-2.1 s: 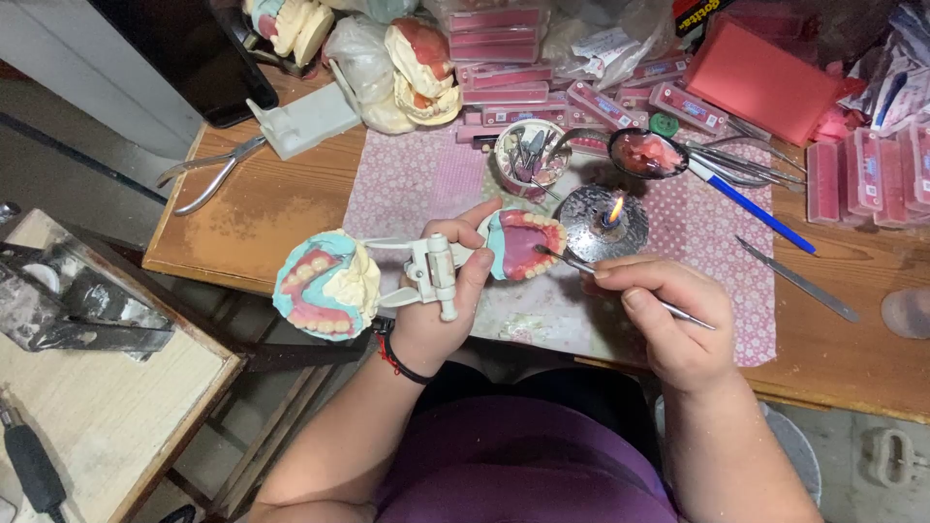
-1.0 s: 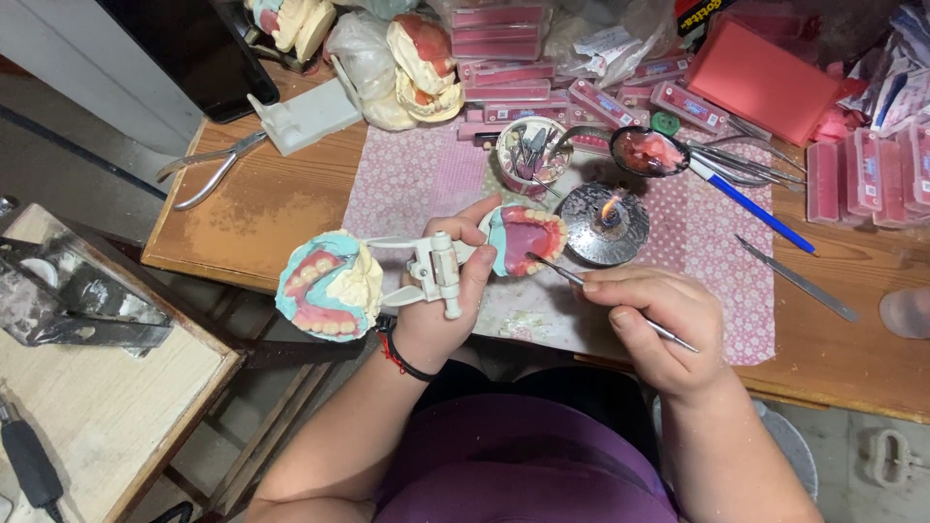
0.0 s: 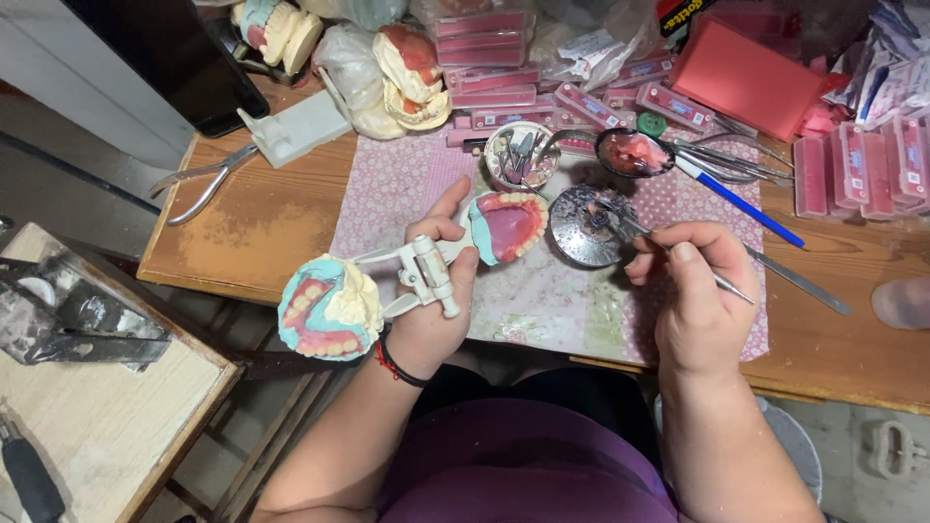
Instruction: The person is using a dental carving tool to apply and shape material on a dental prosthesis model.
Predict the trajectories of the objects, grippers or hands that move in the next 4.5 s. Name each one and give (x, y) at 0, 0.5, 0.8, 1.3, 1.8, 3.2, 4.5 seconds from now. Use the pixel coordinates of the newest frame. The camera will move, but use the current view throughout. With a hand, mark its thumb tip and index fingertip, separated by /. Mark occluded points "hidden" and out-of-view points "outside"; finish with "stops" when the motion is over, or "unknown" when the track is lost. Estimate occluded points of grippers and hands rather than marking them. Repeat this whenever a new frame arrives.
white hinged articulator with denture models: (426, 272) (423, 271) (429, 273) (434, 275) (434, 275) (433, 268) (446, 281)
metal dental carving tool: (673, 251) (675, 254) (674, 254) (675, 254) (671, 257) (600, 294) (606, 289)
left hand: (473, 245)/(460, 240) (467, 245)/(454, 243) (475, 248)/(460, 247) (479, 252)/(464, 248) (482, 251)/(466, 248) (482, 248)/(467, 243) (493, 256)/(479, 253)
right hand: (674, 250)/(658, 242) (673, 248)/(660, 242) (672, 247)/(659, 243) (672, 249)/(660, 244) (669, 250)/(658, 247) (601, 301)/(579, 289) (600, 292)/(579, 280)

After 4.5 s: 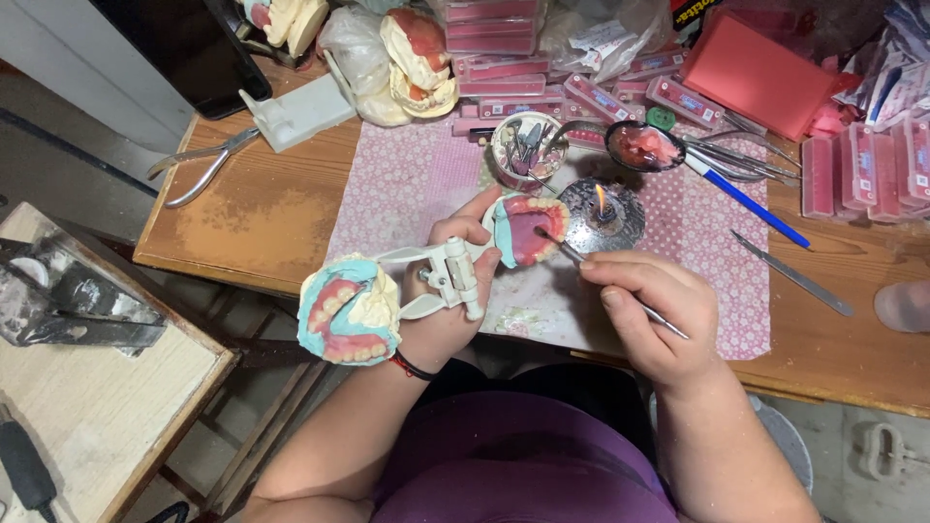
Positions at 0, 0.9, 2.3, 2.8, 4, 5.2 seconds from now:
white hinged articulator with denture models: (450, 273) (447, 272) (437, 261) (435, 258) (438, 250) (450, 265)
metal dental carving tool: (612, 285) (616, 306) (684, 251) (684, 254) (607, 295) (602, 294)
right hand: (607, 288)/(585, 275) (613, 315)/(587, 301) (682, 238)/(665, 231) (680, 241)/(663, 233) (601, 305)/(581, 287) (595, 299)/(576, 286)

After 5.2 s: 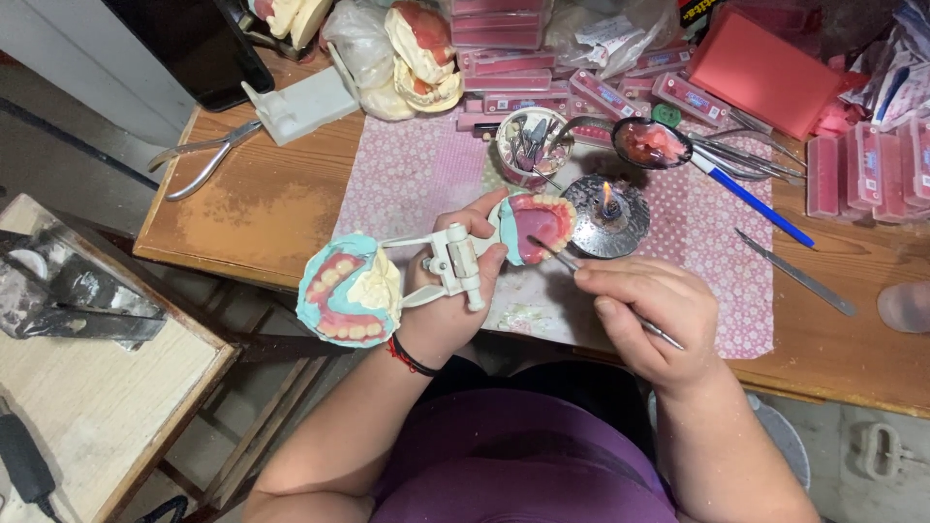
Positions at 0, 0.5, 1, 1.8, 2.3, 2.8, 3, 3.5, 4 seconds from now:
white hinged articulator with denture models: (453, 261) (454, 263) (452, 260) (439, 245) (436, 239) (431, 237) (428, 230) stops
metal dental carving tool: (606, 292) (603, 293) (607, 300) (614, 312) (620, 314) (686, 238) (687, 235) (702, 233) (704, 234)
left hand: (506, 245)/(487, 240) (508, 243)/(489, 238) (507, 244)/(488, 239) (498, 240)/(479, 231) (495, 243)/(476, 232) (486, 244)/(476, 226) (488, 243)/(478, 227) stops
right hand: (600, 297)/(580, 284) (596, 303)/(574, 285) (599, 308)/(576, 290) (611, 320)/(585, 305) (617, 325)/(592, 311) (678, 228)/(672, 224) (686, 222)/(675, 220) (707, 218)/(688, 222) (718, 220)/(693, 223)

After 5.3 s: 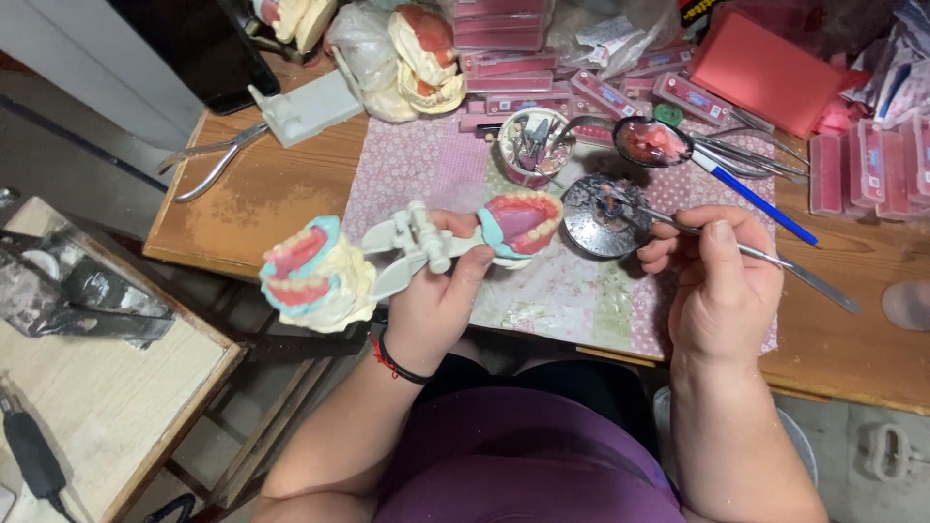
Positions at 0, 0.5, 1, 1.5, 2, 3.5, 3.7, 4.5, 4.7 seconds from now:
metal dental carving tool: (695, 232) (694, 234) (597, 308) (596, 313) (592, 315) (622, 274) (618, 275) (611, 269) (619, 269)
right hand: (713, 219)/(687, 221) (713, 221)/(689, 222) (603, 327)/(583, 296) (603, 329)/(578, 300) (595, 332)/(575, 302) (650, 278)/(620, 270) (641, 280)/(614, 271) (639, 273)/(610, 264) (650, 270)/(621, 264)

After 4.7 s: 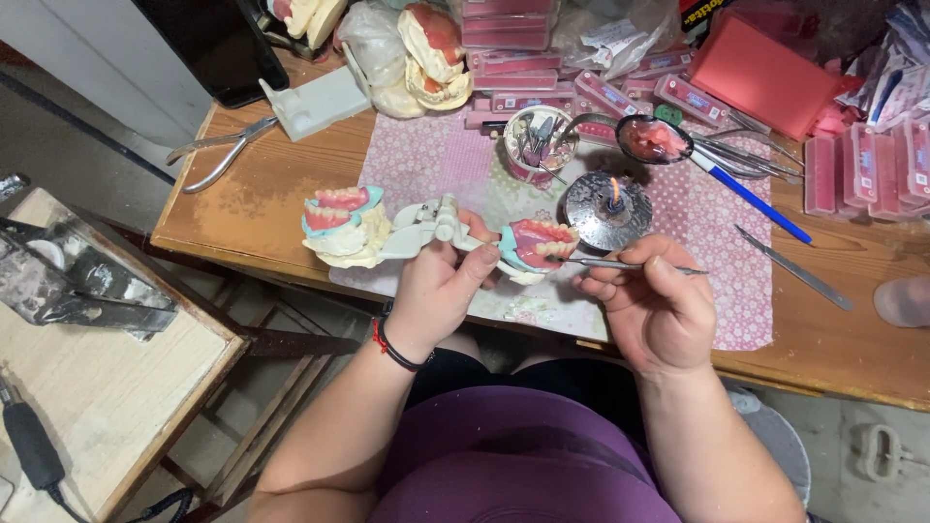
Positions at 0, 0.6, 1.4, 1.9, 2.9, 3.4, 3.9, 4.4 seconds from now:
white hinged articulator with denture models: (439, 221) (437, 218) (434, 229) (448, 242) (456, 254) (442, 234) (462, 172) (462, 200)
metal dental carving tool: (625, 264) (636, 265) (691, 229) (647, 282) (607, 308) (695, 223) (690, 235) (694, 235)
left hand: (491, 246)/(482, 241) (494, 243)/(484, 242) (488, 246)/(483, 235) (503, 252)/(487, 238) (515, 258)/(496, 247) (501, 242)/(497, 228) (512, 196)/(526, 189) (518, 213)/(527, 212)
right hand: (655, 266)/(627, 260) (665, 267)/(638, 258) (704, 223)/(687, 219) (662, 287)/(625, 272) (608, 321)/(587, 297) (708, 213)/(680, 206) (700, 228)/(669, 214) (701, 229)/(672, 220)

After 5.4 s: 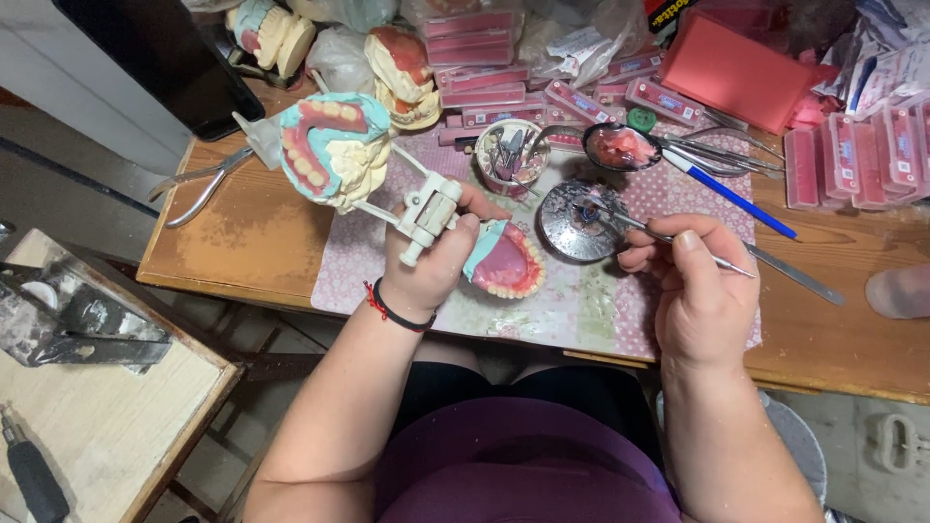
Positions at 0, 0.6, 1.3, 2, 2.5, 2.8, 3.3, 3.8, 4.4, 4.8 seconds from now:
white hinged articulator with denture models: (427, 214) (431, 211) (435, 209) (428, 208) (407, 204) (411, 204) (405, 200) (406, 199) (409, 196) (416, 198)
metal dental carving tool: (670, 240) (672, 243) (677, 244) (659, 272) (607, 317) (600, 313) (606, 322) (608, 317) (602, 318) (595, 316)
left hand: (476, 217)/(487, 218) (475, 216)/(491, 212) (473, 217)/(496, 215) (475, 213)/(493, 213) (464, 206)/(476, 206) (468, 207)/(480, 208) (463, 201)/(474, 203) (468, 200)/(478, 201) stops
right hand: (682, 239)/(657, 229) (677, 238)/(661, 231) (681, 236)/(664, 231) (664, 270)/(636, 254) (617, 335)/(580, 314) (614, 330)/(578, 309) (623, 343)/(583, 317) (622, 335)/(582, 312) (622, 341)/(581, 309) (610, 342)/(571, 309)

